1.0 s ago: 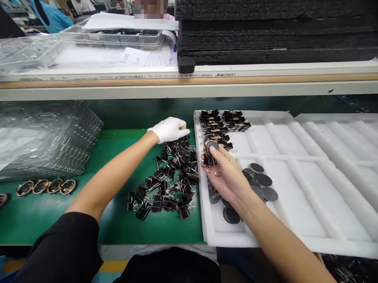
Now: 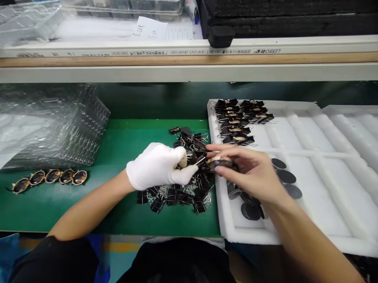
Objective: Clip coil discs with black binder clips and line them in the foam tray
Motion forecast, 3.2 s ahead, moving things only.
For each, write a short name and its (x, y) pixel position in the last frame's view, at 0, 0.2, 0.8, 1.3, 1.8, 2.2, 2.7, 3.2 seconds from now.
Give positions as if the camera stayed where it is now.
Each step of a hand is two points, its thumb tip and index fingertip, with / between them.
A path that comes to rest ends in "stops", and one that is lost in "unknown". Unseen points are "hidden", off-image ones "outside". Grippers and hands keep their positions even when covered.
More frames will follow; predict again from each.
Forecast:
gold-rimmed coil disc: (219, 160) (227, 159) (223, 170) (217, 167) (211, 165) stops
dark grey round pad: (220, 164) (229, 160) (222, 172) (216, 170) (211, 169) stops
black binder clip: (233, 166) (247, 161) (240, 170) (231, 169) (223, 168) (223, 170) (229, 171) (225, 172)
black binder clip: (202, 163) (208, 163) (213, 178) (205, 165) (200, 165) stops
left hand: (193, 168)/(175, 167) (193, 169)/(176, 171) (200, 183)/(179, 182) (197, 149)/(191, 180) (198, 166)/(190, 171) (198, 169)/(182, 178) (198, 169)/(186, 179) (199, 170)/(185, 181)
right hand: (214, 169)/(215, 161) (224, 163)/(222, 157) (216, 178)/(215, 173) (215, 173)/(211, 170) (205, 170)/(204, 166) (204, 173)/(203, 172) (206, 168)/(207, 173) (205, 171)/(203, 174)

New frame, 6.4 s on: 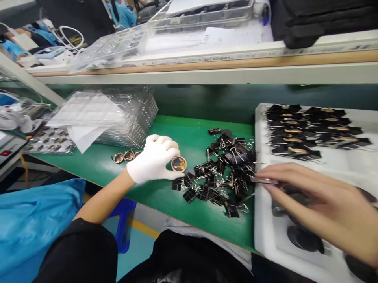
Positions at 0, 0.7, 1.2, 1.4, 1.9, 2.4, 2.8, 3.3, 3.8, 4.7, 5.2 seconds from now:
gold-rimmed coil disc: (179, 164) (272, 161) (310, 144) (315, 148) (290, 162) (292, 160) (285, 164) (290, 142) (285, 143) (290, 148) (291, 154)
dark grey round pad: hidden (247, 173) (263, 157) (254, 170) (250, 186) (257, 185) (257, 188) (272, 155) (270, 156) (267, 166) (265, 171)
black binder clip: (214, 131) (214, 131) (218, 122) (236, 140) (241, 170) (241, 174) (243, 174) (254, 164) (254, 162) (248, 161) (250, 165)
left hand: (182, 172)/(176, 157) (239, 167)/(231, 148) (221, 120)/(209, 124) (229, 123)/(216, 136) (236, 180)/(209, 168) (241, 189)/(212, 173) (235, 184)/(211, 172) (241, 171)/(217, 168) (244, 170)/(219, 170) (247, 151)/(235, 168) (244, 168)/(246, 161)

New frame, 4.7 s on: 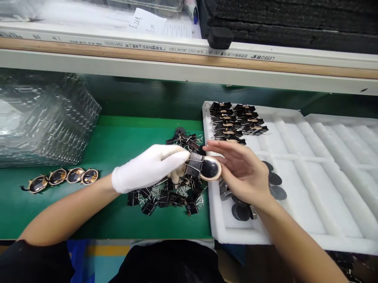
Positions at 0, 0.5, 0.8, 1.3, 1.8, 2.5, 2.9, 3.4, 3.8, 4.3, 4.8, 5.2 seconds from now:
gold-rimmed coil disc: (210, 168) (211, 166) (216, 160) (257, 142) (217, 163) (204, 187) (194, 144) (159, 122) (159, 124) (148, 128) (145, 133) (145, 134)
dark grey round pad: (211, 164) (210, 170) (213, 165) (251, 144) (213, 167) (203, 190) (194, 146) hidden hidden hidden hidden hidden
black binder clip: (194, 164) (200, 166) (204, 161) (261, 155) (236, 170) (220, 189) (187, 149) (167, 125) hidden hidden hidden hidden
black binder clip: hidden hidden hidden (178, 138) (187, 148) (194, 176) (150, 132) (140, 135) (142, 136) stops
left hand: (192, 154)/(185, 173) (193, 171)/(196, 161) (189, 163)/(193, 150) (180, 144)/(168, 141) (182, 139)/(172, 149) (189, 184)/(164, 177) (151, 125)/(139, 143) (137, 99)/(132, 113) (139, 110)/(135, 112) (135, 115)/(135, 108) stops
right hand: (216, 165)/(218, 150) (204, 172)/(201, 165) (208, 168)/(206, 161) (267, 138)/(251, 145) (207, 169)/(206, 166) (192, 195)/(194, 192) (185, 150)/(183, 146) (163, 131)/(164, 126) (161, 131)/(161, 127) (155, 134)/(151, 133) (154, 137)/(154, 141) (151, 139)/(152, 142)

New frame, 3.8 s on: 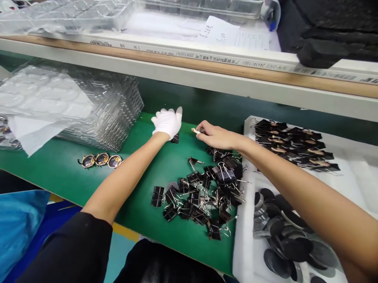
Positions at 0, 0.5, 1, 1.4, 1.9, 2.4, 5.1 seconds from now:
gold-rimmed coil disc: (197, 131) (186, 133) (183, 137) (183, 138) (183, 139) (193, 136) (333, 177)
black binder clip: hidden hidden hidden hidden (188, 140) (203, 140) (347, 182)
black binder clip: (175, 138) (175, 138) (177, 138) (178, 138) (178, 138) (185, 135) (318, 176)
gold-rimmed coil disc: (115, 161) (115, 161) (115, 161) (115, 161) (115, 161) (115, 161) (151, 173)
left hand: (177, 112)/(172, 112) (173, 116)/(173, 109) (172, 116)/(173, 109) (172, 116)/(173, 110) (174, 113)/(174, 113) (183, 123)/(180, 132) (158, 180)/(159, 151)
right hand: (195, 137)/(196, 133) (188, 139)/(184, 137) (187, 142)/(186, 146) (184, 143)/(184, 146) (184, 144)/(184, 142) (193, 127)/(195, 131) (262, 210)/(261, 193)

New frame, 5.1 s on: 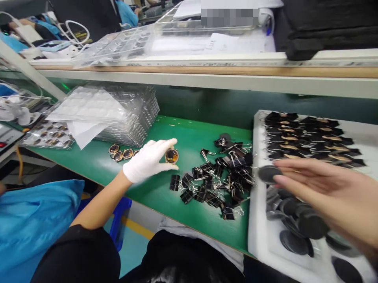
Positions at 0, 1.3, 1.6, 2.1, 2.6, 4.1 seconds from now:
gold-rimmed coil disc: (171, 156) (260, 167) (253, 173) (254, 178) (257, 177) (298, 156)
dark grey round pad: (270, 174) (262, 168) (253, 175) (255, 181) (258, 178) (304, 155)
black binder clip: hidden (207, 148) (240, 148) (242, 169) (241, 171) (293, 167)
left hand: (176, 167)/(175, 142) (209, 153)/(202, 149) (239, 150)/(231, 151) (234, 171)/(215, 163) (232, 176)/(209, 166) (220, 142)/(208, 145)
right hand: (266, 179)/(266, 168) (260, 167)/(258, 164) (252, 176)/(257, 170) (250, 183)/(258, 179) (256, 178)/(259, 174) (300, 148)/(289, 149)

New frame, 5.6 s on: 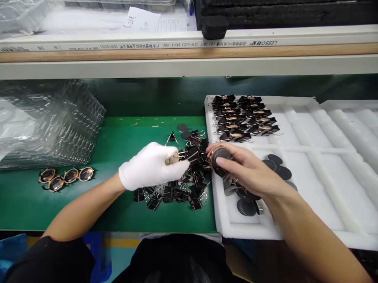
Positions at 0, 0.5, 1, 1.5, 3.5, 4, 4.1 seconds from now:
gold-rimmed coil disc: (219, 156) (224, 171) (221, 174) (213, 170) hidden hidden hidden
dark grey round pad: (221, 160) (225, 172) (222, 177) (213, 174) hidden hidden hidden
black binder clip: hidden (240, 169) (241, 174) (232, 170) hidden hidden hidden
black binder clip: (194, 156) (210, 181) (208, 181) (201, 170) hidden hidden hidden
gold-rimmed coil disc: (86, 174) (86, 174) (86, 174) (86, 174) (80, 180) (123, 154) (123, 154)
left hand: (185, 164)/(165, 168) (200, 189)/(179, 194) (197, 174)/(192, 193) (198, 174)/(185, 181) (88, 185)/(76, 173) (116, 174)/(110, 163) (125, 166)/(116, 147)
right hand: (212, 161)/(206, 161) (222, 182)/(215, 175) (219, 181)/(215, 180) (216, 187)/(205, 154) unknown

